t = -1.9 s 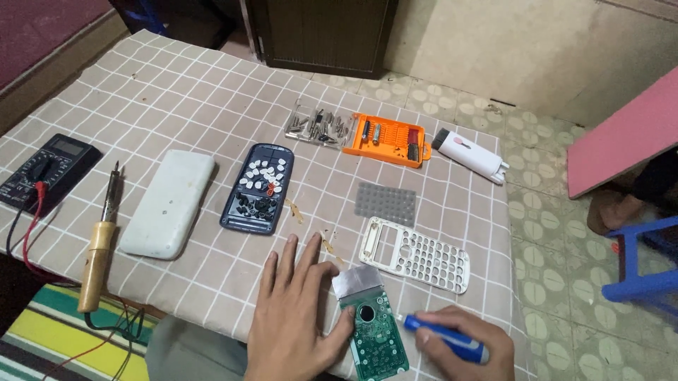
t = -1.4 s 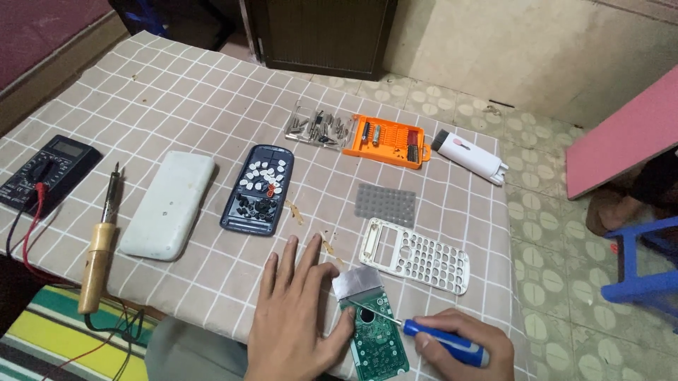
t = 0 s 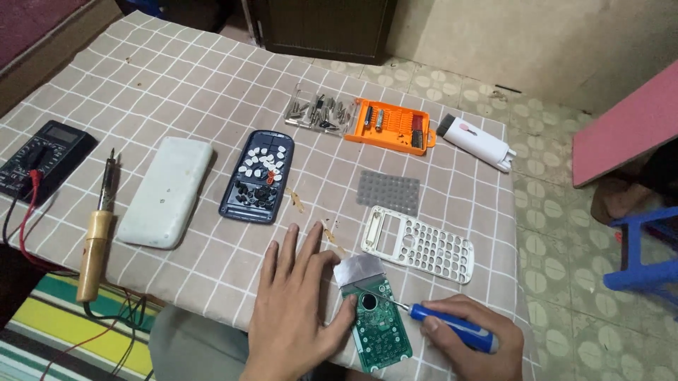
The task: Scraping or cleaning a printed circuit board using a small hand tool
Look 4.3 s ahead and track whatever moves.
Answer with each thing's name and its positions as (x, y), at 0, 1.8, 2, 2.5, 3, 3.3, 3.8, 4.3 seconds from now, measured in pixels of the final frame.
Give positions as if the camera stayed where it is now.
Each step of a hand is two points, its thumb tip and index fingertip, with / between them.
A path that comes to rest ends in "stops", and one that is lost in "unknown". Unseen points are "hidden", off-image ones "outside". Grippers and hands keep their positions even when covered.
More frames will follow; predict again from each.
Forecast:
blue-handled screwdriver: (429, 316) (430, 284) (433, 298) (434, 302) (434, 298) (429, 313) (423, 319) (434, 316)
green circuit board with display: (375, 316) (367, 290) (373, 308) stops
left hand: (355, 297)/(340, 263) (359, 286)/(334, 264) (372, 309)/(339, 268) stops
right hand: (425, 319)/(423, 307) (436, 292)/(429, 285) (433, 308)/(429, 296) (430, 315)/(428, 299) (432, 313)/(431, 299) (429, 318)/(425, 306) (433, 330)/(428, 339) (442, 333)/(437, 323)

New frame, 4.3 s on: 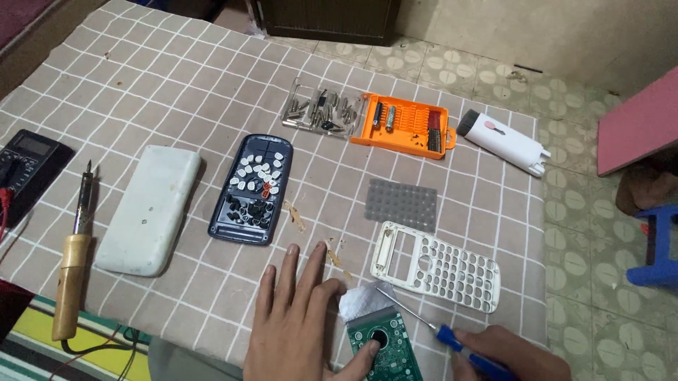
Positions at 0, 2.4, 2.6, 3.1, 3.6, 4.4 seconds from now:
blue-handled screwdriver: (447, 337) (454, 348) (452, 346) (448, 341) (442, 354) (433, 353)
green circuit board with display: (380, 342) (388, 357) (388, 363) (387, 361) (385, 348) (382, 340)
right hand: (457, 356)/(450, 345) (438, 380)/(439, 354) (443, 371)/(445, 353) (446, 360)/(449, 337) (444, 355)/(441, 348) (435, 345)/(453, 373)

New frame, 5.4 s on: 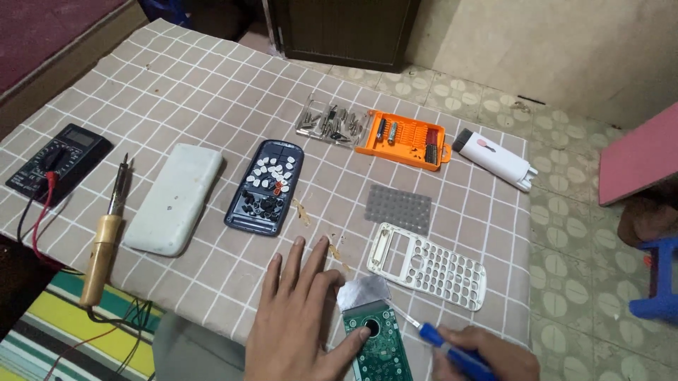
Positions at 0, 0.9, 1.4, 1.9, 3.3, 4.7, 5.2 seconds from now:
blue-handled screwdriver: hidden (429, 338) (411, 347) (425, 335) hidden (425, 350) (418, 354)
green circuit board with display: (374, 337) (366, 345) (368, 342) (366, 340) (368, 342) stops
left hand: (375, 330)/(345, 289) (365, 335)/(342, 285) (369, 334)/(344, 286) (370, 333)/(344, 288) (366, 332)/(342, 286) stops

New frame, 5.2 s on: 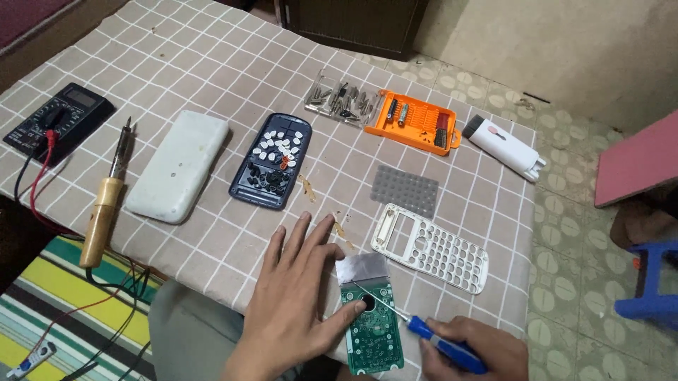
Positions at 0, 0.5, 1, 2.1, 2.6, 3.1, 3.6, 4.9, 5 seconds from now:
blue-handled screwdriver: (422, 329) (433, 325) (440, 312) (429, 330) (429, 320) (432, 325) (425, 335) (431, 317) (418, 324)
right hand: (423, 343)/(431, 324) (424, 336)/(427, 327) (427, 334)/(428, 322) (421, 331)/(434, 342) (429, 326)/(430, 330) (424, 327)/(432, 326) (422, 331)/(428, 325) (426, 325)/(425, 330) (429, 316)/(430, 315)

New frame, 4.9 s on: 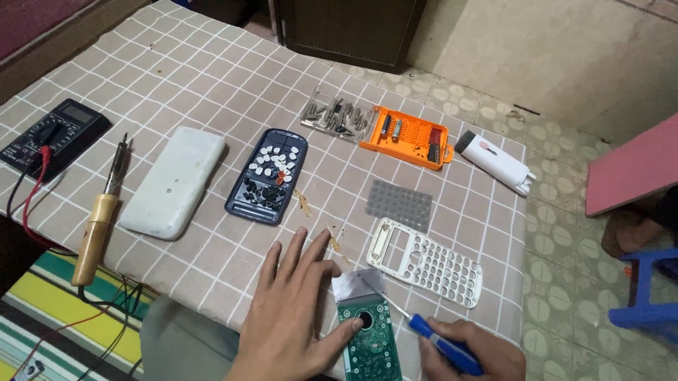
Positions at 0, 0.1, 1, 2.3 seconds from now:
blue-handled screwdriver: (426, 330) (413, 339) (448, 294) (413, 277)
left hand: (367, 320)/(342, 277) (366, 319)/(341, 278) (346, 302)/(333, 276) (356, 313)/(363, 295)
right hand: (421, 339)/(420, 344) (424, 330)/(425, 328) (451, 324)/(457, 302) (412, 295)/(404, 301)

